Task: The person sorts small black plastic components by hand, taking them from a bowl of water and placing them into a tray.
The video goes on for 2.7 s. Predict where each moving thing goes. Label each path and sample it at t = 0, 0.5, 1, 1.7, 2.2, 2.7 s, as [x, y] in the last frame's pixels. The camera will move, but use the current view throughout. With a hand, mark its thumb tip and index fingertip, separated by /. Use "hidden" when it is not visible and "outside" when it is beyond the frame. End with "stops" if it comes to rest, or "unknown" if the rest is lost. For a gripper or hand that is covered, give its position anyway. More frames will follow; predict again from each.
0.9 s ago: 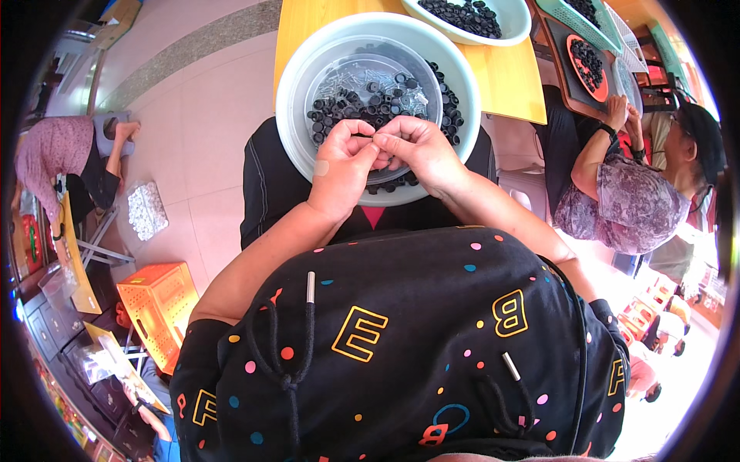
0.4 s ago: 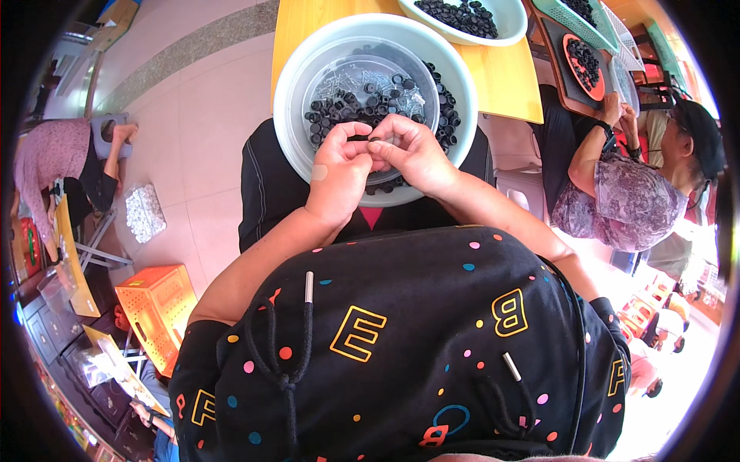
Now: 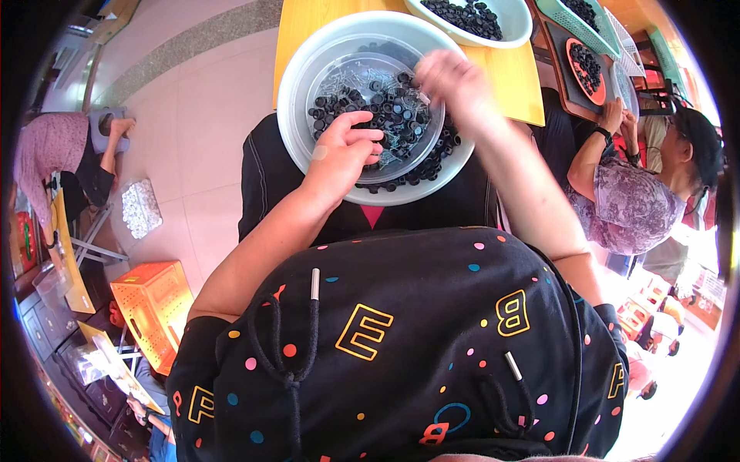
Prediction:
left hand: [373, 135]/[372, 113] [366, 133]/[371, 120] [369, 121]/[374, 114] [368, 120]/[371, 114] [374, 125]/[373, 113] [378, 133]/[378, 121]
right hand: [429, 62]/[429, 61] [390, 99]/[393, 96] [379, 123]/[381, 115] [395, 83]/[395, 78] [392, 113]/[392, 113] [386, 122]/[387, 121]

